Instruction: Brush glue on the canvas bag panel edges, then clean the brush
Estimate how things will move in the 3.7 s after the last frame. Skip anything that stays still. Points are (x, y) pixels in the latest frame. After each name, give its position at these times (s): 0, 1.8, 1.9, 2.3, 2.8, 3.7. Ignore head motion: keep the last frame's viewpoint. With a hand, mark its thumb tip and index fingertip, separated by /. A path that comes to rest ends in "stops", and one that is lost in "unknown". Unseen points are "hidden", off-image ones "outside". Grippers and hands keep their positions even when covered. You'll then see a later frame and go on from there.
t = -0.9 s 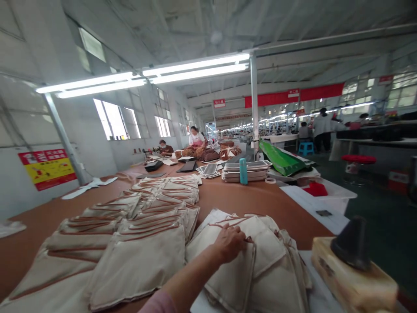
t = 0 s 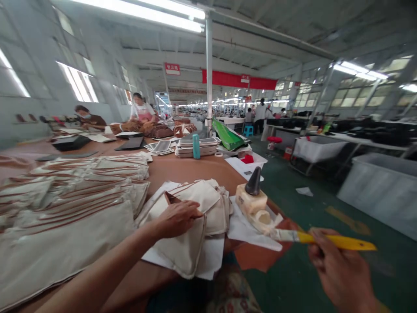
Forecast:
yellow-handled glue brush: (319, 239) hidden hidden (276, 244) (270, 253) (275, 244)
cream canvas bag panel with brown trim: (177, 237) (181, 254) (182, 254) (188, 261) (188, 262) (178, 255)
left hand: (192, 219)/(199, 218) (197, 231)/(201, 231) (198, 233)/(201, 233) (204, 245)/(197, 250) (205, 244)/(209, 237) (204, 267)/(206, 267)

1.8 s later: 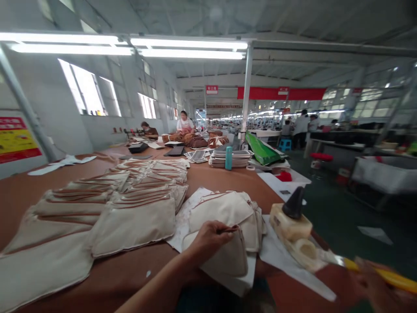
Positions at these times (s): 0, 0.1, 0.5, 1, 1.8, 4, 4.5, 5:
yellow-handled glue brush: hidden hidden (326, 268) (318, 277) (325, 270) hidden hidden (323, 285)
cream canvas bag panel with brown trim: (218, 252) (219, 252) (224, 261) (224, 261) (216, 251) (211, 261) (213, 263) (212, 266)
left hand: (234, 235)/(236, 236) (236, 237)/(237, 238) (241, 249)/(233, 253) (242, 249)/(245, 245) (242, 270)/(243, 272) (216, 215)/(211, 216) (217, 225)/(212, 227) (221, 213)/(218, 215)

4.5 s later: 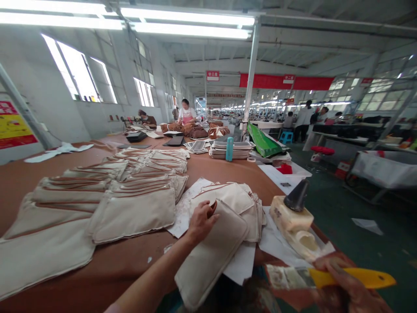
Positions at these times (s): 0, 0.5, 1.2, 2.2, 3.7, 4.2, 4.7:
yellow-handled glue brush: hidden (328, 279) (304, 233) (342, 253) hidden hidden (350, 242)
cream canvas bag panel with brown trim: (212, 250) (211, 253) (240, 285) (238, 289) (134, 221) (142, 221) (142, 221)
cream canvas bag panel with brown trim: (225, 197) (225, 197) (225, 197) (225, 197) (225, 197) (224, 200) (249, 211)
left hand: (216, 215)/(212, 217) (221, 204)/(217, 206) (254, 250)/(238, 254) (260, 279)/(262, 278) (173, 188)/(171, 188) (232, 184)/(229, 184) (253, 199)/(252, 203)

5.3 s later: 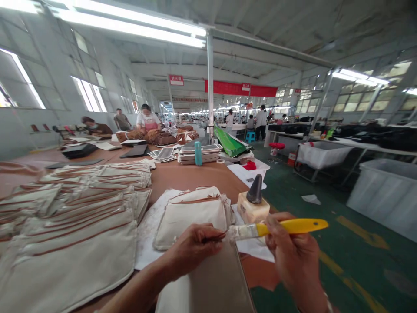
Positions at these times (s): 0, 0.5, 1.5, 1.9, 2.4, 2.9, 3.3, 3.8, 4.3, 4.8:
yellow-handled glue brush: (277, 229) (280, 239) (331, 299) (314, 282) (298, 262) (305, 267) (301, 247) (275, 223) (292, 232) (301, 238)
cream canvas bag panel with brown trim: (205, 278) (206, 279) (175, 259) (187, 252) (174, 272) (172, 270) (175, 267) (177, 267) (182, 277) (182, 291)
left hand: (224, 247)/(222, 256) (219, 255)/(216, 267) (212, 306)/(210, 309) (222, 271)/(210, 263) (172, 199)/(178, 224) (185, 231)/(182, 232) (189, 228)/(185, 231) (197, 230)/(196, 236) (205, 236)/(205, 242) (204, 247)/(208, 249)
right hand: (267, 220)/(266, 225) (272, 229)/(268, 234) (292, 284)/(288, 294) (300, 273)/(299, 276) (307, 257)/(304, 261) (304, 246)/(306, 259) (308, 238)/(308, 248) (269, 220)/(273, 226) (284, 225)/(288, 232) (290, 233)/(294, 238)

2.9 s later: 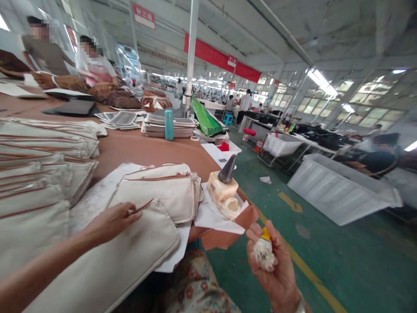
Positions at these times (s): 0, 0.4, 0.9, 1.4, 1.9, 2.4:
yellow-handled glue brush: (265, 243) (263, 225) (241, 203) (255, 211) (264, 217) (232, 256)
cream canvas bag panel with brown trim: (117, 261) (123, 256) (122, 261) (129, 271) (125, 290) outside
left hand: (140, 214)/(138, 214) (147, 210)/(141, 213) (156, 213)/(153, 220) (165, 221)/(165, 226) (162, 233)/(168, 235) (164, 256)/(170, 259)
right hand: (266, 225)/(266, 237) (270, 218)/(268, 225) (236, 201)/(238, 205) (250, 205)/(251, 210) (255, 213)/(257, 216) (216, 245)/(218, 251)

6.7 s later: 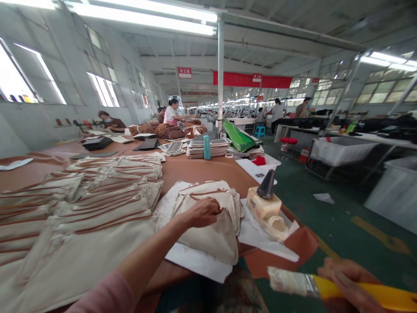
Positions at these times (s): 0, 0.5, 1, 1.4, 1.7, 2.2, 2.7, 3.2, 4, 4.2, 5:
yellow-handled glue brush: hidden hidden (340, 263) (297, 247) (294, 253) (320, 262) (332, 305) (355, 307) (339, 246) (313, 229) (302, 239)
cream canvas bag panel with brown trim: (205, 230) (207, 226) (208, 229) (212, 271) (211, 280) (214, 283) (177, 255) (175, 256) (206, 239) (208, 253) (212, 258)
left hand: (214, 216)/(215, 220) (226, 212)/(229, 206) (236, 212)/(232, 214) (237, 232)/(238, 233) (237, 242)/(239, 242) (230, 256)/(228, 261) (232, 299)/(230, 300) (230, 309)/(231, 308) (192, 168)/(197, 199) (184, 201)/(180, 209) (223, 215)/(220, 219)

